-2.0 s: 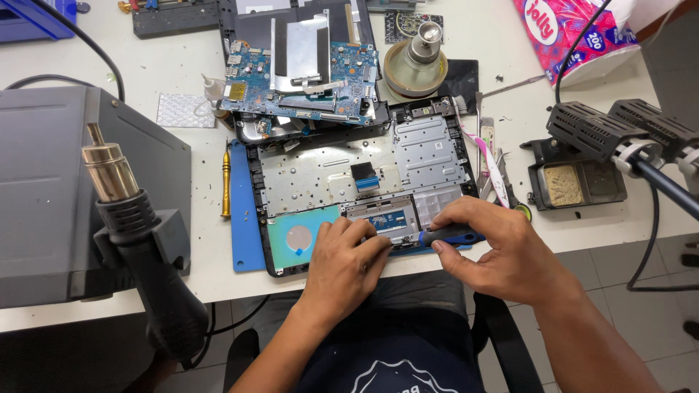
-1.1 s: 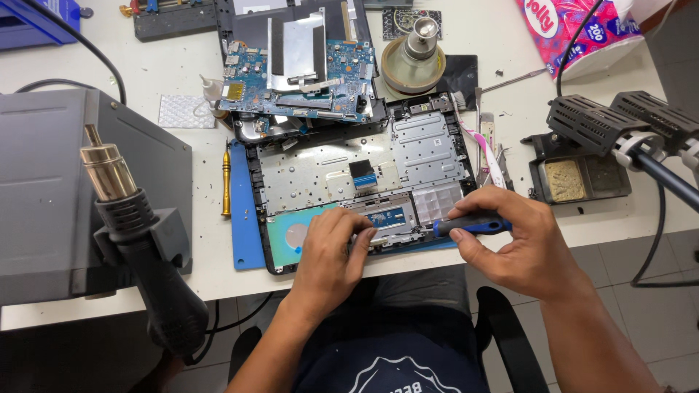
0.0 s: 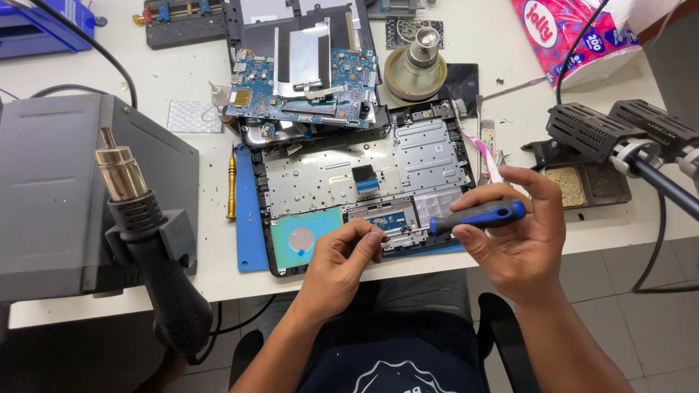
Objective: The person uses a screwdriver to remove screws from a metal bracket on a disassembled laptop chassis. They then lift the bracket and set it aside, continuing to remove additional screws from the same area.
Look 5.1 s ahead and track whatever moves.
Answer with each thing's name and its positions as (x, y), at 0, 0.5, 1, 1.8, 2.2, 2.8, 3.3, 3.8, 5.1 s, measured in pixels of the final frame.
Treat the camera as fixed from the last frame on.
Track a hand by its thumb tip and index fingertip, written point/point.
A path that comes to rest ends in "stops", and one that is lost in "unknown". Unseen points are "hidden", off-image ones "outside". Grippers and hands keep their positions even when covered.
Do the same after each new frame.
blue and black screwdriver: (453, 221) (455, 221) (462, 223) (442, 231) (436, 235) (399, 245) (405, 247) (398, 243) (404, 240)
left hand: (377, 233)/(384, 248) (378, 232)/(389, 240) (382, 244)/(385, 237) (384, 247)/(386, 243) (384, 248)/(386, 244) (382, 245)/(376, 250) (367, 252)/(385, 239) (375, 245)/(386, 237) (412, 258)/(399, 229)
right hand: (458, 233)/(504, 177) (452, 235)/(497, 189) (457, 227)/(493, 196) (430, 237)/(453, 211) (419, 249)/(437, 218) (391, 260)/(386, 237) (399, 255)/(392, 237) (402, 250)/(388, 236) (384, 260)/(406, 230)

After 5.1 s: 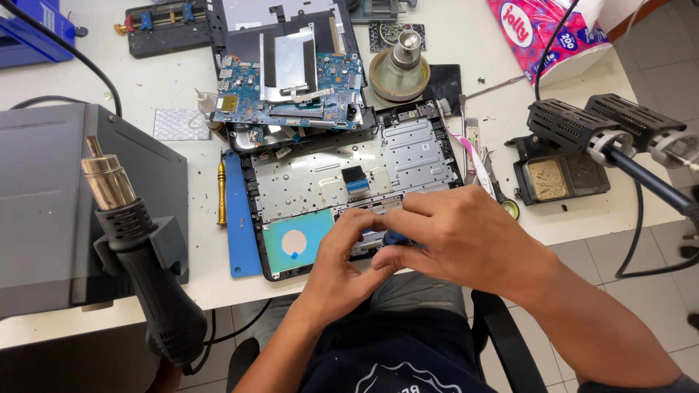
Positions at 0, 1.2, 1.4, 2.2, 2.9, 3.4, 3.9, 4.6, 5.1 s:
blue and black screwdriver: (395, 238) (397, 245) (397, 239) (403, 238) (396, 248) (410, 238) (411, 213) (405, 209) (403, 205)
left hand: (404, 256)/(390, 228) (394, 250)/(397, 228) (391, 252)/(396, 229) (351, 248)/(362, 238) (314, 208)/(311, 209) (318, 209)/(321, 207) (323, 205)/(330, 216) (326, 207)/(334, 212) (324, 206)/(329, 208)
right hand: (376, 258)/(396, 228) (397, 257)/(366, 228) (385, 251)/(412, 233) (387, 246)/(412, 234) (395, 259)/(400, 247) (405, 249)/(392, 228) (415, 226)/(424, 214) (408, 223)/(416, 208) (407, 215)/(417, 203)

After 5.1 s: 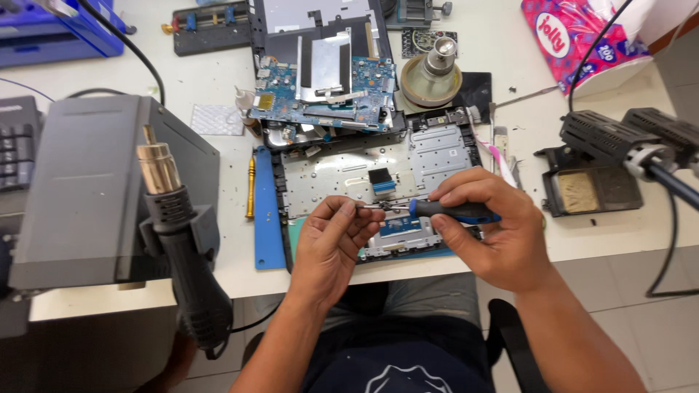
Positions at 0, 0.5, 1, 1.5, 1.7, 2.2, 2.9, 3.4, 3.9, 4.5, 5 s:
blue and black screwdriver: (433, 207) (433, 213) (445, 212) (454, 231) (449, 242) (449, 241) (461, 234) (463, 233) (471, 230) (465, 222) (456, 225)
left hand: (352, 206)/(357, 208) (353, 209)/(359, 210) (349, 207)/(369, 210) (383, 232)/(385, 230) (385, 234)/(387, 231) (401, 249)/(402, 245) (405, 247)/(398, 247) (404, 250)/(399, 246) (397, 241)/(390, 245) (374, 222)/(386, 236) (377, 223)/(387, 237)
right hand: (436, 217)/(447, 205) (434, 225)/(444, 211) (449, 223)/(460, 207) (456, 240)/(456, 222) (447, 250)/(444, 236) (448, 249)/(444, 233) (464, 242)/(461, 214) (467, 241)/(466, 213) (475, 237)/(482, 211) (475, 224)/(500, 197) (463, 228)/(490, 200)

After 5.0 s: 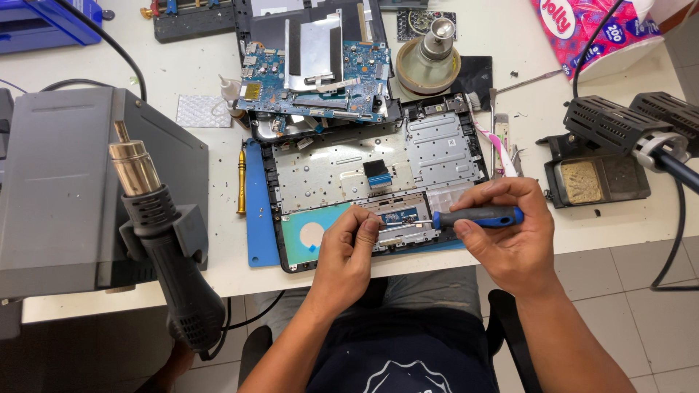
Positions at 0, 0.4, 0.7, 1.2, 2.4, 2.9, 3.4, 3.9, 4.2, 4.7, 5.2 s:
left hand: (371, 216)/(383, 231) (379, 218)/(385, 232) (380, 220)/(387, 236) (380, 222)/(395, 230) (401, 243)/(405, 243) (407, 246)/(402, 242) (406, 251)/(401, 237) (401, 254)/(406, 236) (401, 254)/(407, 236) (399, 254)/(404, 242) (391, 246)/(399, 241)
right hand: (461, 222)/(490, 192) (451, 227)/(517, 176) (452, 213)/(513, 167) (451, 207)/(502, 159) (445, 208)/(487, 161) (447, 206)/(489, 161) (444, 207)/(486, 160) (438, 216)/(479, 168) (432, 220)/(475, 172) (429, 229)/(467, 184) (438, 222)/(481, 179)

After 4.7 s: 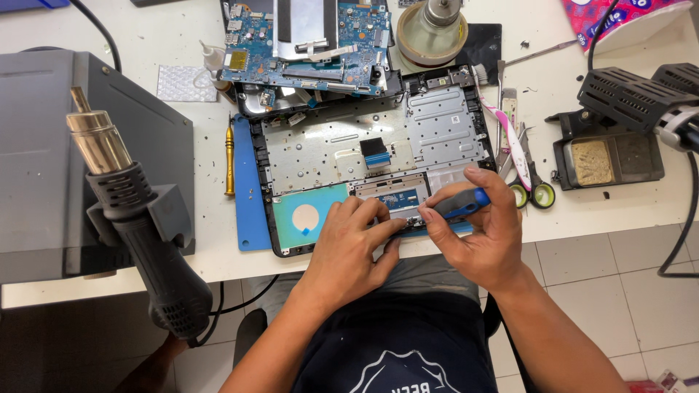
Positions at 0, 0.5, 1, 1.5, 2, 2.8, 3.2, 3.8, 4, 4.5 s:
blue and black screwdriver: (443, 209) (451, 203) (450, 205) (468, 189) (463, 183) (463, 185) (463, 187) (465, 186) (464, 185) (462, 193)
left hand: (396, 240)/(402, 228) (388, 232)/(397, 227) (393, 228)/(392, 230) (394, 227)/(393, 229) (395, 225)/(388, 227) (396, 226)/(391, 228) (398, 230)/(393, 233) (395, 232)/(395, 232) (401, 235)/(398, 234) (391, 235)/(394, 233)
right hand: (428, 215)/(471, 167) (438, 207)/(487, 161) (433, 210)/(479, 168) (459, 184)/(510, 142) (456, 177)/(502, 139) (455, 181)/(504, 140) (455, 182)/(504, 140) (454, 183)/(506, 143) (455, 183)/(505, 142) (448, 194)/(498, 148)

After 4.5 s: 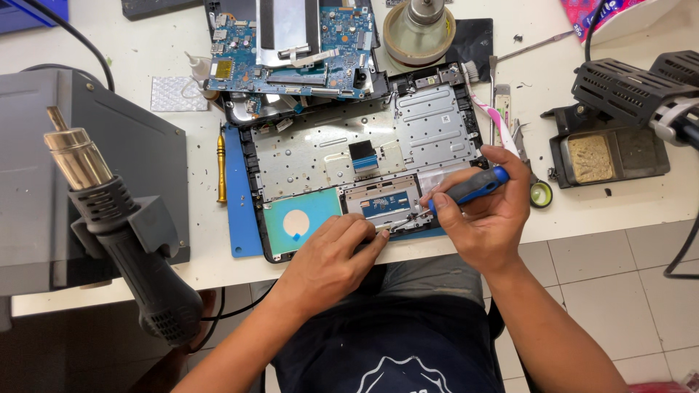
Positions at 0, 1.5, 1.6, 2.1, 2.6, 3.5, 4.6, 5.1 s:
blue and black screwdriver: (450, 196) (428, 202) (424, 207) (418, 214) (425, 202) (444, 191) stops
right hand: (436, 197)/(486, 149) (409, 208)/(439, 166) (405, 211)/(429, 171) (402, 215)/(417, 184) (411, 207)/(436, 167) (432, 192)/(475, 148) (437, 188)/(484, 144) (436, 189)/(484, 144)

